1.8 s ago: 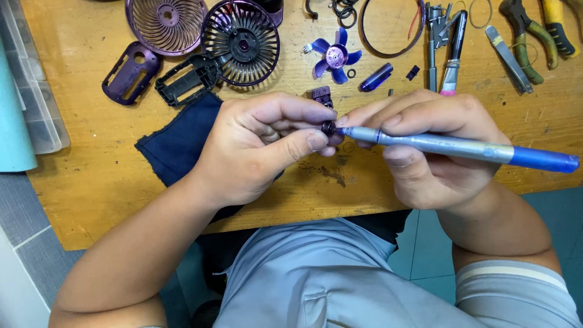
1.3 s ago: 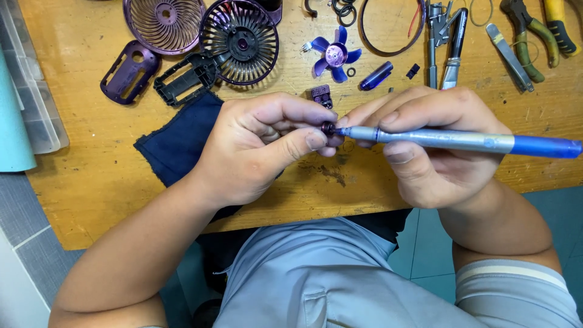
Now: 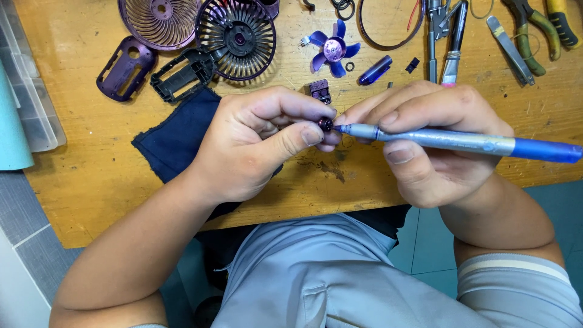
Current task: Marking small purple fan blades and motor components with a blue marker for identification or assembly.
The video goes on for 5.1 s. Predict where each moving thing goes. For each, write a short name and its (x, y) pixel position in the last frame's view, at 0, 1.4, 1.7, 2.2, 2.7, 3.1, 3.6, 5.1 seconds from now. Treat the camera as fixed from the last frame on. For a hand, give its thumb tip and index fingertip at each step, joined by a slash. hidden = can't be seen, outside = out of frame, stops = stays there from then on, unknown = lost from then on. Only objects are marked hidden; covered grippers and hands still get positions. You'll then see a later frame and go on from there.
blue and silver marker: (458, 141) (459, 148) (455, 149) (450, 156) (448, 159) (452, 159) stops
right hand: (392, 142)/(390, 124) (392, 148)/(391, 123) (391, 151)/(386, 124) (385, 155)/(384, 131) (384, 159)/(384, 135) (391, 158)/(384, 135) (387, 156)/(385, 132) (385, 156)/(385, 135)

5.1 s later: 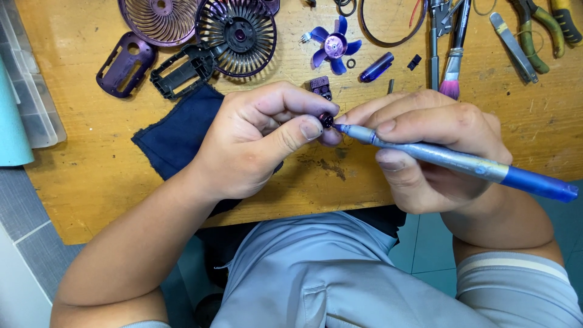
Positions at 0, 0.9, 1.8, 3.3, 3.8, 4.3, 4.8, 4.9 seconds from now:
left hand: (316, 125)/(330, 111) (325, 129)/(324, 104) (328, 131)/(327, 108) (328, 132)/(328, 110) stops

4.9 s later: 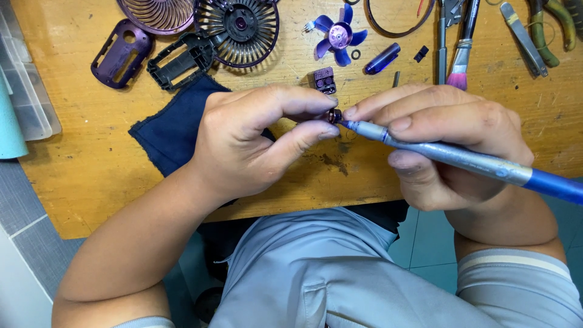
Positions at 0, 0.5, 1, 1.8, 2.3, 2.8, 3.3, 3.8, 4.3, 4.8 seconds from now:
blue and silver marker: (468, 159) (469, 160) (466, 159) (465, 170) (460, 175) (457, 177) (459, 173) (460, 169) (462, 168) (467, 167)
left hand: (333, 130)/(329, 103) (333, 129)/(330, 102) (330, 123)/(330, 101) (334, 131)/(329, 107) (334, 135)/(326, 107) (334, 133)/(325, 107) (337, 137)/(324, 114) (337, 134)/(322, 111) stops
right hand: (399, 155)/(400, 131) (397, 152)/(401, 131) (397, 150)/(400, 128) (395, 157)/(400, 136) (390, 161)/(398, 139) (387, 164)/(393, 141) (389, 160)/(392, 138) (390, 153)/(397, 134) stops

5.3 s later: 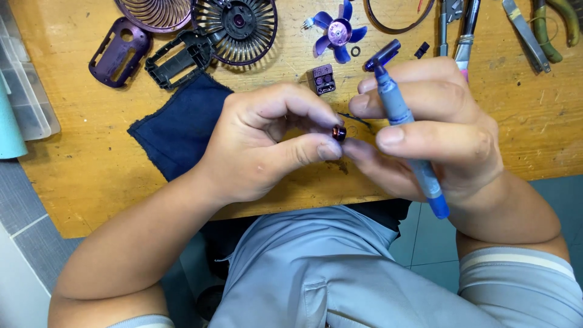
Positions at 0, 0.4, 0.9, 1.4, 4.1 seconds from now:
blue and silver marker: (410, 138) (404, 156) (413, 150) (406, 151) outside
small round dark purple motor part: (339, 133) (345, 140) (351, 137) (346, 138) (385, 132)
left hand: (336, 150)/(333, 125) (342, 160)/(337, 124) (341, 147)/(333, 125) (337, 141)/(335, 132) (378, 144)/(386, 122)
right hand: (346, 148)/(391, 138) (354, 151)/(385, 151) (357, 148)/(395, 143) (355, 147)/(389, 145) outside/(545, 17)

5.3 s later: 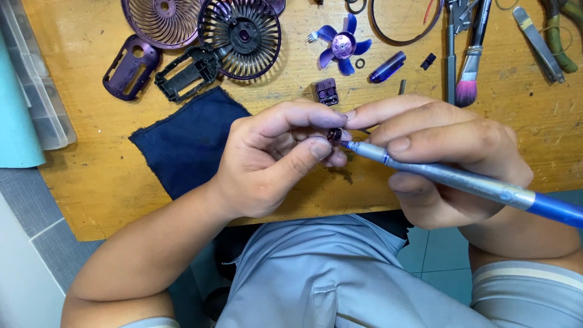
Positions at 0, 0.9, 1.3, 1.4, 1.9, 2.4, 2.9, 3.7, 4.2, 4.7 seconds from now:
blue and silver marker: (470, 182) (465, 180) (476, 176) (479, 172) (467, 167) (466, 162) (459, 169) (472, 162) (483, 165) (470, 163)
right hand: (403, 177)/(401, 147) (397, 173)/(398, 146) (406, 167)/(408, 139) (407, 163)/(409, 135) (399, 166)/(399, 141) (399, 159)/(397, 136) (384, 163)/(386, 138) (400, 159)/(399, 135) (411, 161)/(407, 137) (400, 161)/(399, 135)

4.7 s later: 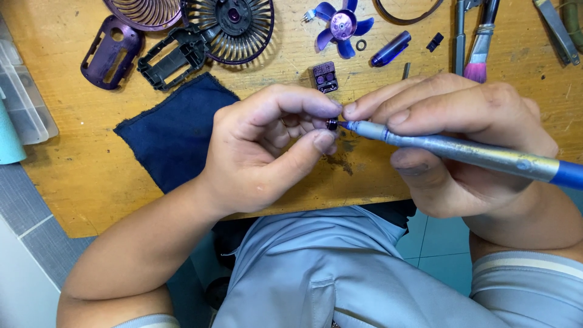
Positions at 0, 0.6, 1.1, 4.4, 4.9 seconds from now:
blue and silver marker: (486, 156) (480, 164) (476, 166) hidden (403, 41)
small round dark purple motor part: (332, 124) (334, 126) (333, 129) (366, 129) (366, 129)
left hand: (328, 139)/(332, 108) (329, 136)/(337, 112) (334, 139)/(337, 117) (186, 136)/(164, 92) (308, 76)/(306, 66)
right hand: (407, 154)/(405, 125) (399, 158)/(400, 130) (392, 158)/(399, 132) unknown

